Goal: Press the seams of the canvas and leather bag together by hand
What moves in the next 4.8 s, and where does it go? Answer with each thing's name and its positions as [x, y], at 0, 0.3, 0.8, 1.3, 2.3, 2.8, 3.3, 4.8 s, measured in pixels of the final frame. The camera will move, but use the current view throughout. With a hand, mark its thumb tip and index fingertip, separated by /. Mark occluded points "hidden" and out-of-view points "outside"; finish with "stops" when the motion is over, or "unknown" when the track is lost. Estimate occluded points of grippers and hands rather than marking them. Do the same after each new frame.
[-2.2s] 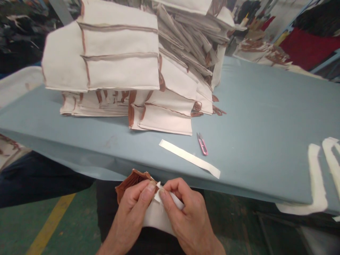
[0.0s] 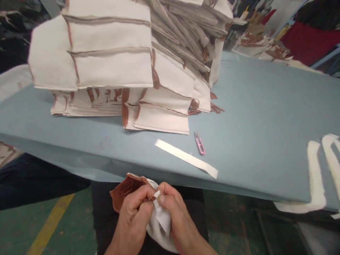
cream canvas bag with brown leather trim: [155, 217] [150, 219] [111, 246] [117, 250] [124, 236] [123, 245] outside outside
left hand: [151, 202]/[152, 217] [147, 198]/[148, 210] [114, 209]/[122, 225] [118, 223]/[135, 228] [117, 213]/[132, 210] [115, 210]/[134, 210] [145, 222]/[117, 236] outside/[109, 249]
right hand: [157, 197]/[160, 203] [153, 192]/[156, 199] [152, 202]/[151, 178] [119, 234]/[143, 210] [117, 224]/[150, 217] [135, 234]/[149, 252] [150, 233]/[164, 230] [153, 226]/[169, 245]

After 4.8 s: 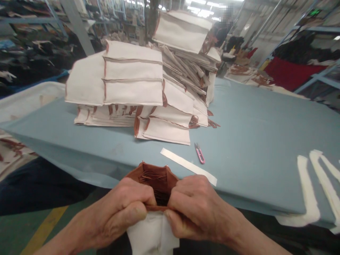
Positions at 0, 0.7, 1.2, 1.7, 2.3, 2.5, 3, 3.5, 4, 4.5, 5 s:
cream canvas bag with brown leather trim: [154, 222] [157, 220] [171, 207] [166, 205] [173, 234] [171, 228] [172, 222] [172, 219] [168, 223] [166, 229] [169, 232]
left hand: [148, 208]/[136, 221] [168, 190]/[145, 207] unknown
right hand: [168, 205]/[180, 223] [178, 192]/[187, 205] [192, 219]/[192, 208] [200, 198]/[210, 209] [192, 195]/[209, 209] [186, 193]/[197, 202] [183, 195]/[188, 196] [182, 194]/[185, 197] [177, 193]/[179, 198] [178, 197]/[181, 204] [184, 197]/[187, 204]

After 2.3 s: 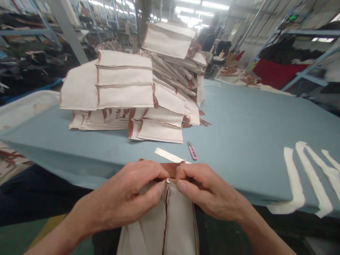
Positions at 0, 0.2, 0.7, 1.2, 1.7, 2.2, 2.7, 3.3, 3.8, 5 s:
cream canvas bag with brown leather trim: [159, 216] [159, 213] [160, 209] [161, 207] [158, 211] [156, 217] [158, 219] [159, 218] [160, 223] [157, 216]
left hand: [161, 182]/[166, 191] [161, 179]/[159, 193] [165, 180]/[160, 193] [159, 184]/[159, 192] [157, 186]/[157, 195] [155, 191]/[156, 200] [158, 191]/[155, 200] [161, 195]/[156, 202] [158, 198]/[155, 208] [149, 195]/[160, 201]
right hand: [177, 182]/[192, 193] [174, 183]/[183, 190] [172, 186]/[176, 185] [171, 185]/[173, 188] [166, 185]/[169, 189] [167, 188]/[170, 194] [173, 188]/[175, 193] [170, 190]/[176, 195] [169, 191]/[173, 200] [166, 199]/[169, 200]

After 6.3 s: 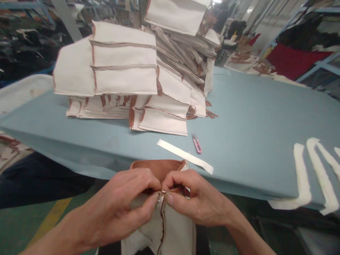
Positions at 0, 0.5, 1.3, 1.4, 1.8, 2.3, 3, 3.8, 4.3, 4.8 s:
cream canvas bag with brown leather trim: [160, 220] [160, 216] [158, 215] [159, 215] [156, 213] [156, 216] [162, 216] [163, 216] [166, 215] [163, 217]
left hand: [151, 192]/[155, 201] [155, 181]/[156, 189] unknown
right hand: [163, 197]/[167, 202] [164, 189]/[170, 195] [161, 189]/[167, 195] [161, 189]/[166, 195] [160, 191]/[167, 199] [159, 187]/[165, 195] [165, 187]/[168, 197] [165, 185]/[171, 194] [170, 188]/[170, 195] [171, 191]/[171, 198]

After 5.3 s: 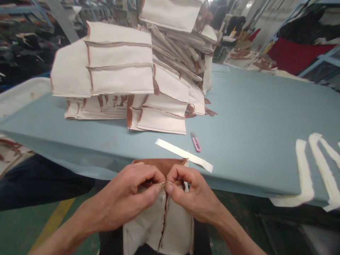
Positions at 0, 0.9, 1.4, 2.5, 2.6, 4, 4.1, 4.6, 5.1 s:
cream canvas bag with brown leather trim: [160, 212] [160, 216] [160, 215] [157, 215] [158, 215] [163, 200] [163, 196] [152, 195] [142, 211]
left hand: [156, 183]/[158, 195] [153, 184]/[150, 193] [151, 183]/[160, 188] [145, 194]/[154, 198] [153, 190]/[151, 203] [165, 180]/[147, 192] [169, 178]/[147, 194] [155, 184]/[136, 201] [125, 170]/[118, 189]
right hand: [165, 186]/[172, 190] [164, 186]/[169, 192] [164, 185]/[170, 193] [167, 197]/[169, 201] [169, 196]/[169, 201] [164, 181]/[176, 193] [166, 178]/[174, 193] [158, 170]/[170, 180] [165, 194]/[181, 199]

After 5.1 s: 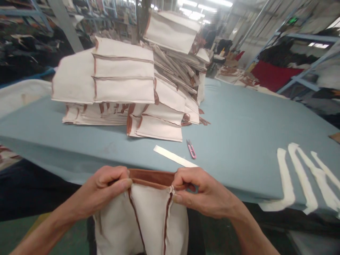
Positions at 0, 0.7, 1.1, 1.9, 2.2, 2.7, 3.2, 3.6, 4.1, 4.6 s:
cream canvas bag with brown leather trim: [146, 214] outside outside [177, 241] [180, 218] [182, 212] [175, 210] [174, 211] [177, 212] [178, 212]
left hand: [128, 175]/[121, 194] [172, 233]/[163, 242] [159, 221]/[158, 239] [172, 199]/[175, 210] [178, 187]/[175, 198] [178, 185]/[181, 195] [172, 180]/[174, 190] [171, 180]/[175, 190] [173, 185]/[175, 195] [173, 181]/[174, 194]
right hand: [169, 197]/[182, 202] [178, 233]/[186, 240] [176, 230]/[178, 236] [187, 203]/[185, 210] [183, 189]/[189, 198] [189, 183]/[185, 189] [182, 182]/[180, 188] [182, 183]/[179, 189] [183, 181]/[182, 190] [185, 180]/[184, 193]

